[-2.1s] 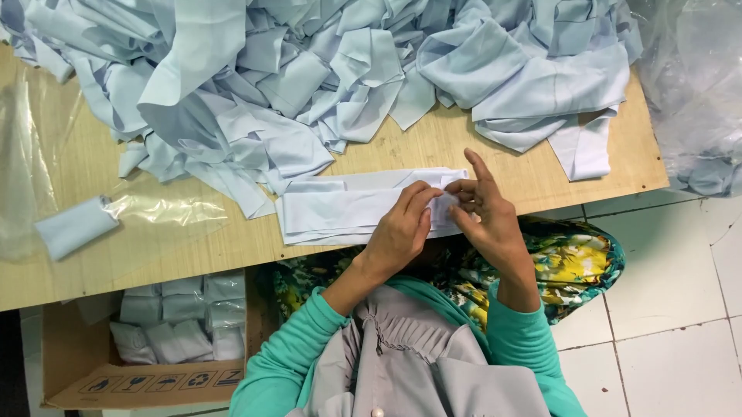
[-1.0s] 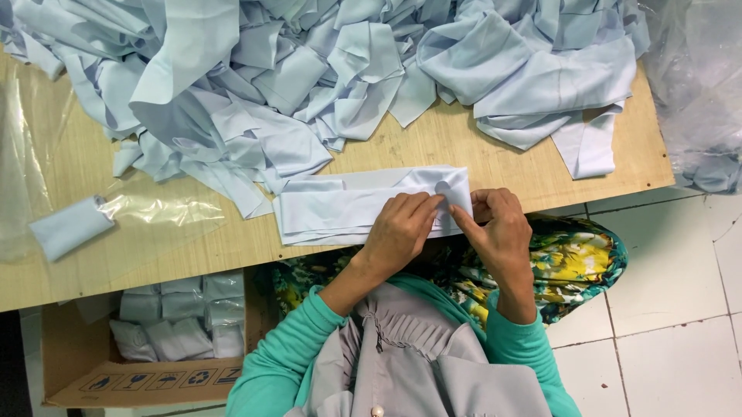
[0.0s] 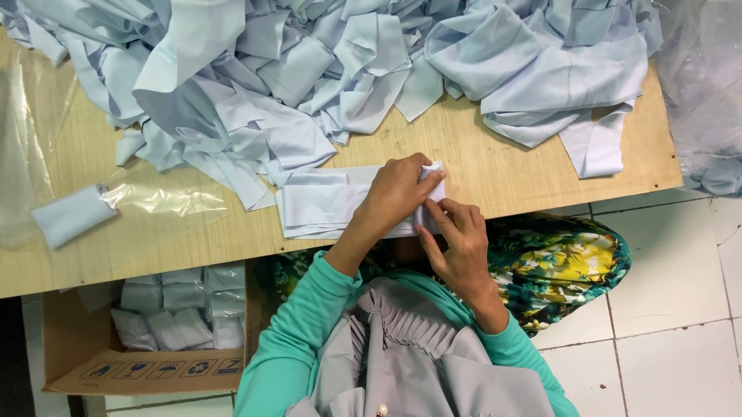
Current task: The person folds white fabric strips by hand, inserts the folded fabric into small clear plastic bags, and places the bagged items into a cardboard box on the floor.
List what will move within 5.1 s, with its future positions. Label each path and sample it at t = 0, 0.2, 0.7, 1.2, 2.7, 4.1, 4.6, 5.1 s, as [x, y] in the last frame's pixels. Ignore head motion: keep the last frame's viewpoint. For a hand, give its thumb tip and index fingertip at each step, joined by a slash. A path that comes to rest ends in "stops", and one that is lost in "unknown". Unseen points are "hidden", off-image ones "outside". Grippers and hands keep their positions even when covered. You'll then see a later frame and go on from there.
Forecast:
folded white fabric strips: [359, 202] [359, 201] [376, 201] [396, 194] [414, 191] [437, 179] [428, 185] [426, 187]
left hand: [441, 172]/[427, 168] [434, 171]/[427, 162] [424, 183]/[426, 162] [439, 167]/[436, 151] [438, 159]/[459, 138] [417, 199]/[425, 180] [443, 160]/[460, 140] [439, 167]/[446, 151]
right hand: [417, 225]/[426, 201] [423, 218]/[422, 203] [425, 206]/[450, 186] [448, 190]/[464, 187] [475, 198]/[451, 176] [464, 172]/[472, 161] [473, 192]/[460, 171] [449, 180]/[470, 157]

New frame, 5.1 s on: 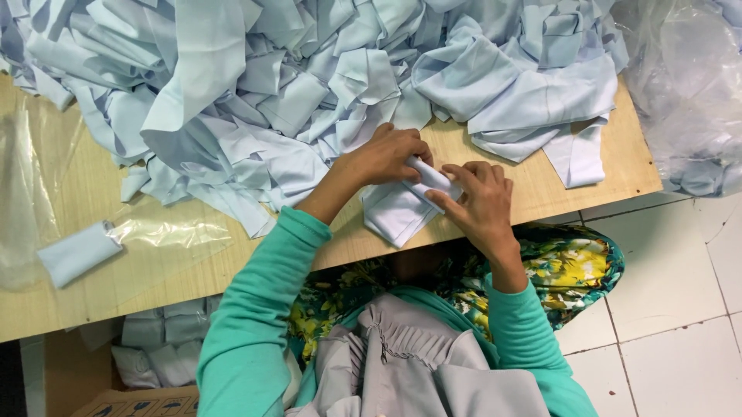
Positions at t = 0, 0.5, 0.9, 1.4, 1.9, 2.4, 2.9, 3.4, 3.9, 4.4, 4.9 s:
folded white fabric strips: [408, 202] [409, 198] [410, 201] [410, 199] [410, 197] [408, 207] [403, 211] [392, 210] [366, 190] [288, 219] [259, 238]
left hand: [419, 182]/[425, 167] [399, 182]/[413, 165] [375, 187]/[396, 183] [399, 195]/[394, 187] [398, 194]/[409, 173] [390, 201]/[399, 194] [373, 227]/[392, 213] [367, 231]/[385, 213] [366, 212]/[330, 162] [281, 218]/[281, 205] [257, 240]/[254, 221]
right hand: [429, 194]/[447, 171] [427, 182]/[434, 170] [435, 198]/[426, 190] [419, 197]/[426, 174] [422, 196]/[422, 177] [426, 207]/[418, 200] [426, 232]/[412, 217] [397, 224]/[398, 182] [367, 212]/[366, 188] [290, 232]/[288, 219] [256, 259]/[257, 239]

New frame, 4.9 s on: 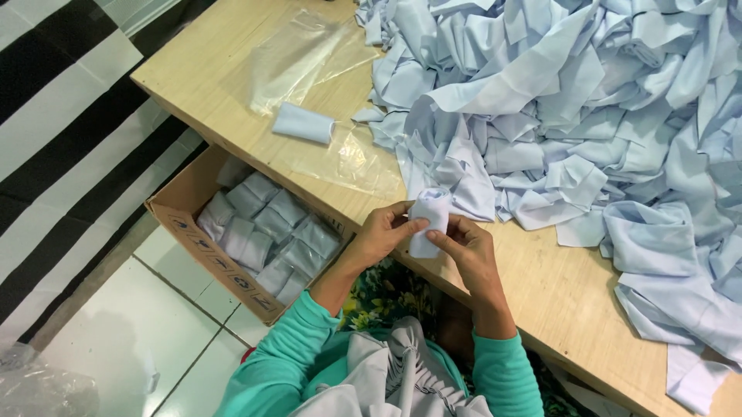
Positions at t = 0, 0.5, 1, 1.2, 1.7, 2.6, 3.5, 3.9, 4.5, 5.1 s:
folded white fabric strips: [428, 222] [435, 229] [428, 241] [427, 243] [455, 241] [565, 311] [537, 269] [511, 258] [501, 259] [487, 264]
clear plastic bag containing folded fabric: [333, 145] [333, 145] [333, 145] [333, 145] [335, 134] [471, 231] [471, 225] [469, 229] [466, 241] [473, 246]
left hand: [426, 222]/[428, 209] [423, 236]/[431, 229] [420, 242]/[425, 235] [415, 226]/[422, 220] [400, 180]/[394, 178] [526, 291]/[525, 286] [527, 292]/[532, 292] [526, 295]/[534, 295] [446, 246]/[464, 235] [450, 240]/[460, 230]
right hand: [419, 233]/[426, 221] [438, 234]/[452, 201] [432, 243]/[432, 225] [429, 244]/[430, 225] [457, 244]/[461, 229] [571, 317]/[583, 307] [541, 273]/[551, 260] [510, 260]/[517, 248] [505, 258]/[507, 247] [502, 274]/[495, 255]

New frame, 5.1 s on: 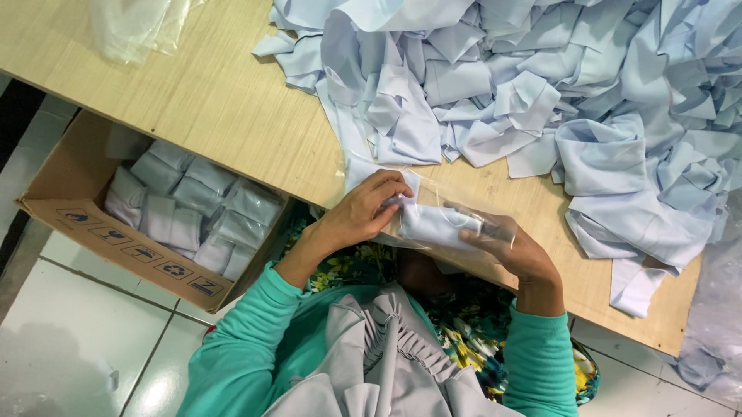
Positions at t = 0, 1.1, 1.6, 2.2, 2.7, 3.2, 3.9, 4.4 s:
folded white fabric strips: [441, 225] [424, 226] [414, 225] [400, 211] [393, 209] [353, 174] [357, 171] [366, 181]
clear plastic bag containing folded fabric: [423, 212] [425, 214] [425, 209] [415, 207] [409, 210] [394, 199] [399, 193] [410, 200]
left hand: [398, 206]/[409, 195] [422, 239]/[424, 202] [431, 248]/[437, 198] [431, 253]/[435, 198] [427, 253]/[431, 200] [430, 262]/[438, 208] [437, 257]/[444, 202] [447, 262]/[452, 208]
right hand: [457, 235]/[448, 213] [444, 221]/[429, 214] [423, 224]/[420, 207] [418, 234]/[416, 213] [403, 248]/[400, 241] [407, 244]/[392, 232] [460, 272]/[442, 241] [459, 271]/[461, 268]

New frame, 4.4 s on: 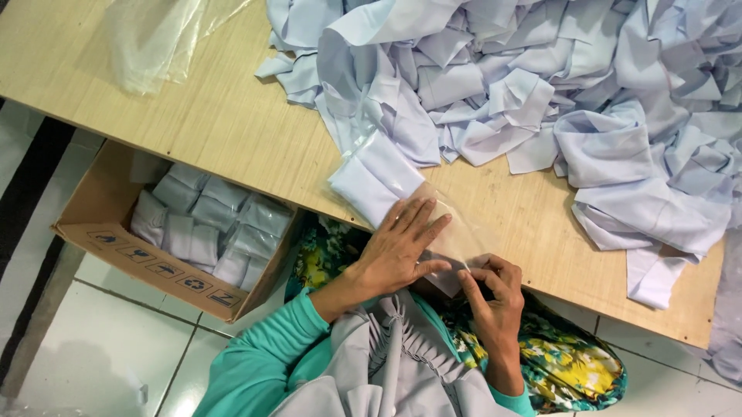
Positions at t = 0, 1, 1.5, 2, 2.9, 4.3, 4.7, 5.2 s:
folded white fabric strips: [364, 192] [442, 244] [471, 236] [497, 227] [504, 225] [510, 220] [503, 201] [441, 186]
clear plastic bag containing folded fabric: [406, 208] [473, 222] [500, 203] [497, 217] [500, 193] [487, 210] [481, 195] [420, 189]
left hand: [448, 267]/[449, 214] [463, 211]/[458, 197] [484, 211]/[483, 177] [478, 187]/[474, 195] [491, 166]/[503, 160] [460, 214]/[470, 187] [449, 167]/[450, 169] [403, 195]/[397, 201]
right hand: [462, 276]/[465, 273] [526, 275]/[571, 258] [485, 230]/[496, 222] [524, 224]/[518, 226] [531, 206]/[538, 186] [506, 223]/[515, 212] [520, 183]/[517, 184] [454, 177]/[459, 153]

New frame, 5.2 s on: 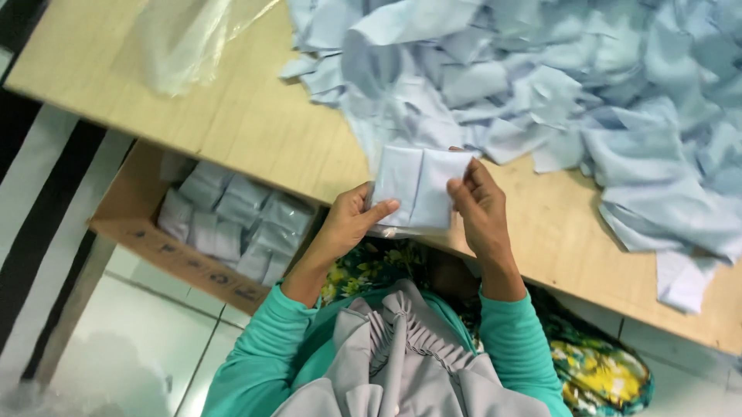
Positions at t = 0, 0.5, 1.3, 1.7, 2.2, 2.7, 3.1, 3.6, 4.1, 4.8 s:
folded white fabric strips: [441, 189] [336, 223] [301, 221] [307, 214] hidden hidden hidden hidden hidden hidden
clear plastic bag containing folded fabric: [420, 191] [316, 233] [284, 224] [293, 214] [261, 206] [260, 198] [255, 202] stops
left hand: [401, 199]/[396, 204] [311, 242]/[311, 248] [281, 234]/[274, 231] [284, 226]/[280, 217] [249, 211]/[242, 203] [252, 202]/[235, 188] [224, 188]/[217, 173] [399, 134]/[417, 125] [546, 105]/[555, 98] [534, 66]/[545, 59]
right hand: [454, 179]/[460, 155] [343, 245]/[350, 189] [310, 242]/[303, 233] [303, 242]/[307, 234] [291, 244]/[296, 232] [296, 250]/[301, 238] [300, 252]/[293, 242] [478, 157]/[470, 145] [628, 72]/[655, 48] [538, 95]/[535, 96]

